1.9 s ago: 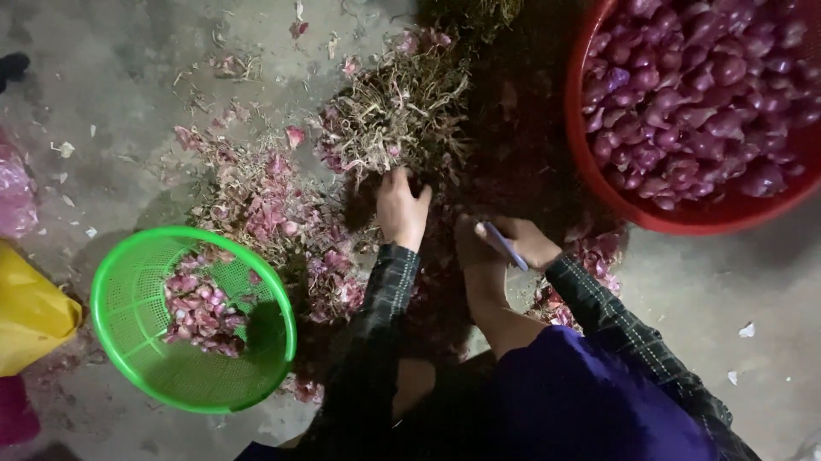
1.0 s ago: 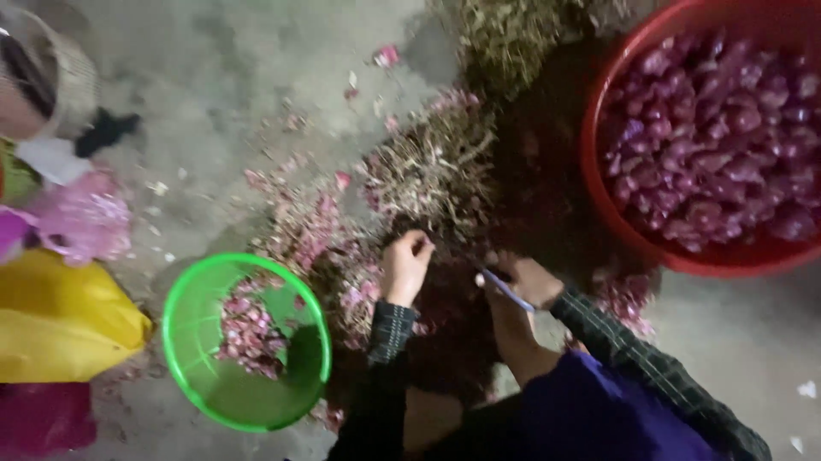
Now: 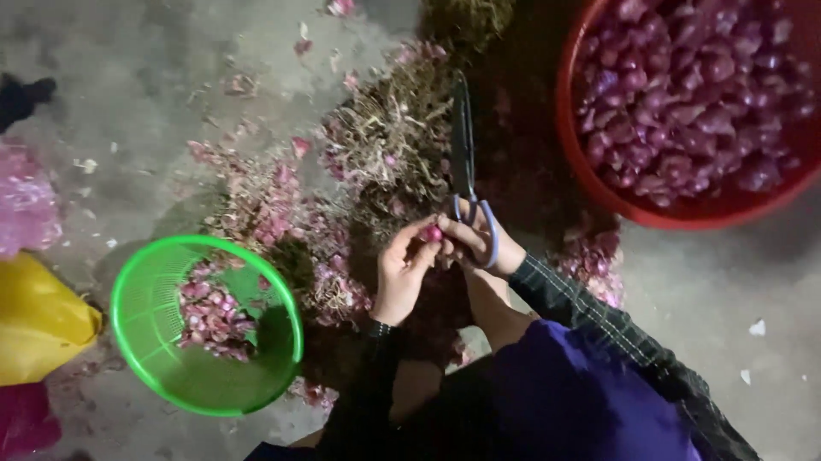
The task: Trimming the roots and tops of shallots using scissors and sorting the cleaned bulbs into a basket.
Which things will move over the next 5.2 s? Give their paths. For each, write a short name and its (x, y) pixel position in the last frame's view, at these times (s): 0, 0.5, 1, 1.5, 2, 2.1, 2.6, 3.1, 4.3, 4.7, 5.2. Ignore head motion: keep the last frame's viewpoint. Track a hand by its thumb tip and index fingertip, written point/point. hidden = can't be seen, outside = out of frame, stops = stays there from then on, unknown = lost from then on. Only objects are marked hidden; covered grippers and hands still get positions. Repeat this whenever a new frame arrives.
scissors with lavender handles: (466, 186) (457, 232) (446, 243) (454, 233) (455, 202) (459, 200) (460, 198) (452, 205) (469, 201) (656, 163) (454, 234)
purple shallot: (431, 234) (381, 225) (391, 226) (395, 230) (426, 241) (428, 243) (434, 239) (436, 231) (454, 234) hidden hidden
left hand: (439, 242)/(437, 222) (395, 229)/(387, 218) (397, 238)/(391, 224) (404, 236)/(398, 219) (415, 235)/(424, 230) (418, 236)/(424, 232) (439, 246)/(430, 239) (425, 242)/(423, 239) (432, 236)/(436, 233) (385, 160)/(368, 149) (380, 199)/(376, 190)
right hand: (437, 227)/(440, 237) (457, 264)/(467, 234) (457, 271)/(475, 240) (457, 267)/(472, 242) (436, 235)/(444, 245) (439, 238)/(448, 251) (443, 251)/(445, 235) (435, 248)/(438, 236) (460, 258)/(456, 239) (619, 190)/(642, 173) (462, 249)/(472, 231)

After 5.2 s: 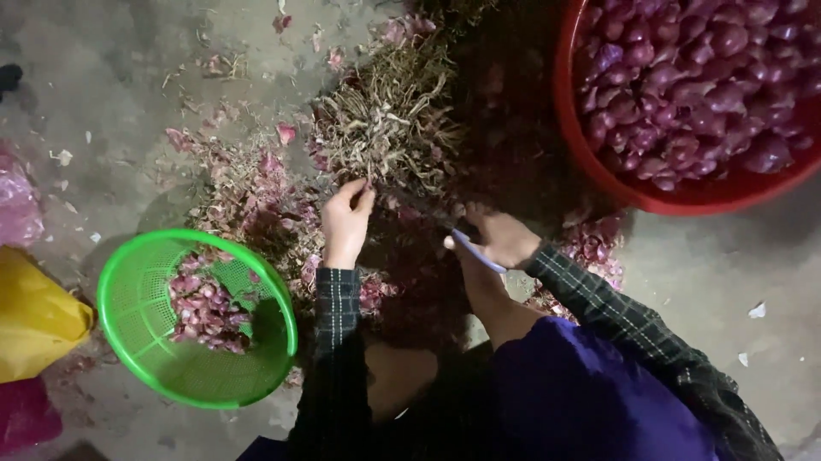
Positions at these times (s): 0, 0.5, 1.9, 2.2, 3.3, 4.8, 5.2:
scissors with lavender handles: (449, 228) (436, 221) (505, 223) (473, 223) (463, 200) (460, 220) outside
bunch of dried shallot stalks: (385, 122) (385, 122) (382, 111) (377, 125) (373, 98) (358, 237) (358, 237)
pink shallot: hidden hidden hidden hidden hidden (373, 234) outside
left hand: (371, 194)/(366, 185) (377, 207)/(370, 197) (435, 172)/(422, 147) (391, 192)/(394, 184) (413, 177)/(396, 160) (391, 243)/(376, 214) outside
right hand: (458, 244)/(467, 224) (451, 244)/(458, 218) (500, 234)/(511, 229) (480, 239)/(490, 229) (475, 212)/(488, 205) (446, 250)/(469, 239) outside

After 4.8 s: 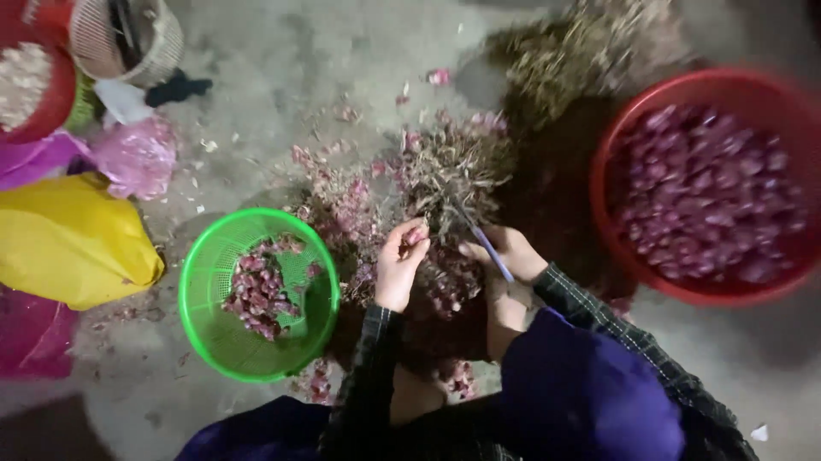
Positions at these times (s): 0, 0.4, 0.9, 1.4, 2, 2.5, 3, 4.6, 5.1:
scissors with lavender handles: (477, 234) (506, 217) (514, 253) (454, 294) (450, 282) (517, 249) (539, 250) (467, 285) (470, 285)
pink shallot: (416, 234) (463, 282) (441, 323) (359, 263) (385, 265) (463, 286) (495, 279) hidden hidden
left hand: (428, 242)/(420, 222) (455, 303)/(448, 262) (462, 351)/(443, 307) (354, 273)/(343, 258) (385, 271)/(378, 254) (451, 302)/(449, 253) (443, 293)/(450, 275) (401, 269)/(396, 265) (408, 270)/(397, 255)
right hand: (466, 253)/(482, 252) (478, 275)/(504, 262) (464, 332)/(471, 299) (459, 334)/(474, 288) (449, 321)/(470, 298) (468, 297)/(472, 276) (490, 297)/(497, 263) (542, 278)/(511, 260) (503, 266)/(496, 244)

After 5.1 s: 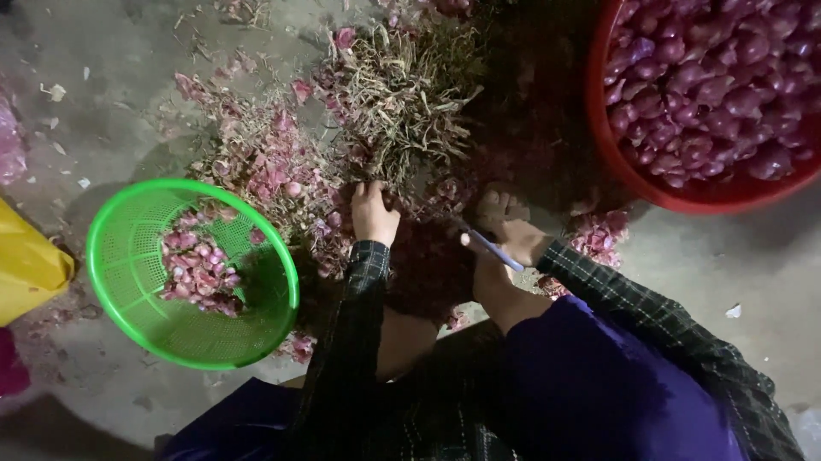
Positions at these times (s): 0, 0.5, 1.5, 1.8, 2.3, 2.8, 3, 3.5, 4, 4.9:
scissors with lavender handles: (471, 233) (461, 241) (444, 197) (464, 169) (450, 184) (438, 210) (468, 216) (437, 213) (472, 190) (691, 149)
bunch of dried shallot stalks: (405, 100) (405, 100) (405, 100) (405, 100) (405, 100) (405, 100) (405, 100) (405, 100) (405, 100) (370, 87)
pink shallot: (393, 221) (394, 231) (432, 215) (436, 219) (427, 219) (424, 222) (363, 195) (382, 192) (460, 216) hidden
left hand: (396, 208)/(381, 191) (397, 220)/(382, 215) (414, 219)/(417, 217) (431, 235)/(416, 199) (437, 227)/(434, 209) (428, 216)/(416, 199) (361, 193)/(350, 176) (378, 201)/(373, 183) (451, 226)/(458, 213) (389, 158)/(363, 133)
right hand: (512, 207)/(508, 185) (455, 247)/(474, 211) (437, 235)/(440, 212) (448, 201)/(452, 214) (439, 229)/(450, 230) (445, 245)/(459, 220) (473, 254)/(483, 213) (452, 248)/(466, 210) (456, 229)/(466, 220) (647, 189)/(663, 175)

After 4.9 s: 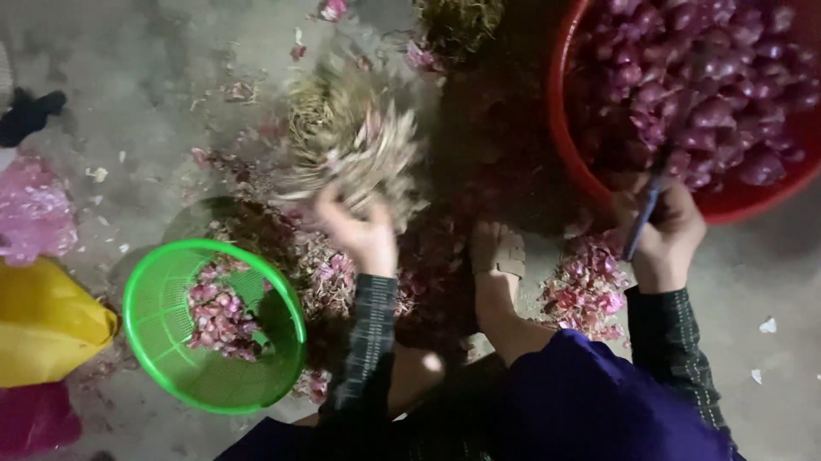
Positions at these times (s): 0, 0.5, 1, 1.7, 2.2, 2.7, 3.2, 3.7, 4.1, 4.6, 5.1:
scissors with lavender handles: (662, 164) (439, 212) (520, 174) (408, 230) (502, 241) (471, 237) (450, 241) (478, 223) (741, 151) (466, 249) (450, 245)
bunch of dried shallot stalks: (353, 138) (370, 119) (425, 93) (406, 104) stops
small dark shallot: hidden hidden hidden hidden (412, 200) (405, 211) (390, 218) (450, 254) hidden hidden hidden
left hand: (377, 197)/(350, 178) (340, 188)/(330, 172) (395, 202)/(404, 192) (389, 180)/(387, 177) (417, 201)/(413, 193) (415, 214)/(408, 204) (400, 224)/(393, 217) (450, 258)/(457, 248) (367, 183)/(365, 164) (391, 216)/(387, 203) (400, 225)/(391, 212)
right hand: (627, 206)/(640, 191) (462, 235)/(465, 206) (509, 168)/(529, 170) (424, 256)/(432, 240) (493, 245)/(502, 245) (477, 260)/(489, 242) (462, 273)/(478, 235) (460, 262)/(471, 246) (709, 172)/(715, 155) (473, 266)/(486, 244) (460, 264)/(473, 247)

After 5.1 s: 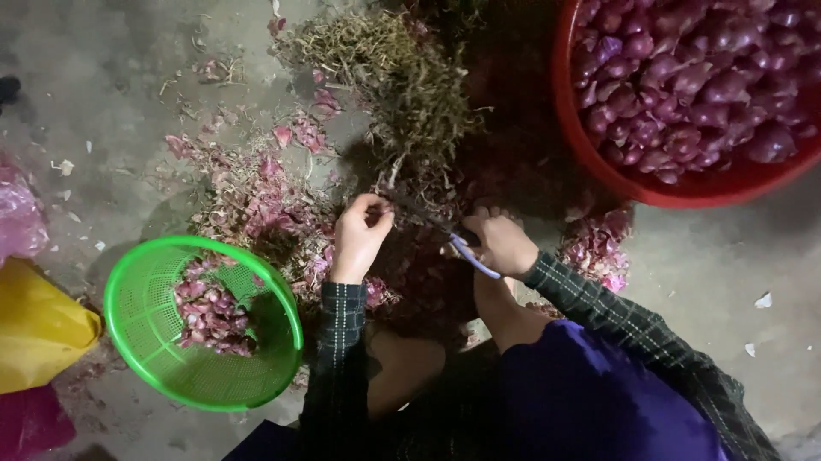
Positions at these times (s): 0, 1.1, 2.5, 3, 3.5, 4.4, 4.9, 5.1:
scissors with lavender handles: (446, 232) (446, 239) (480, 195) (472, 199) (462, 209) (472, 201) (498, 208) (716, 144)
purple shallot: (380, 210) (382, 212) (437, 238) (438, 243) (438, 245) (449, 241) (480, 234) hidden
left hand: (394, 213)/(384, 200) (384, 219)/(379, 207) (443, 251)/(436, 221) (436, 247)/(432, 236) (427, 239)/(428, 237) (426, 249)/(431, 250) (432, 246)/(433, 255) (385, 196)/(378, 185)
right hand: (457, 251)/(471, 233) (457, 263)/(468, 240) (443, 241)/(446, 234) (446, 237)/(445, 238) (439, 257)/(447, 242) (453, 238)/(454, 245) (501, 236)/(495, 225) (674, 175)/(684, 148)

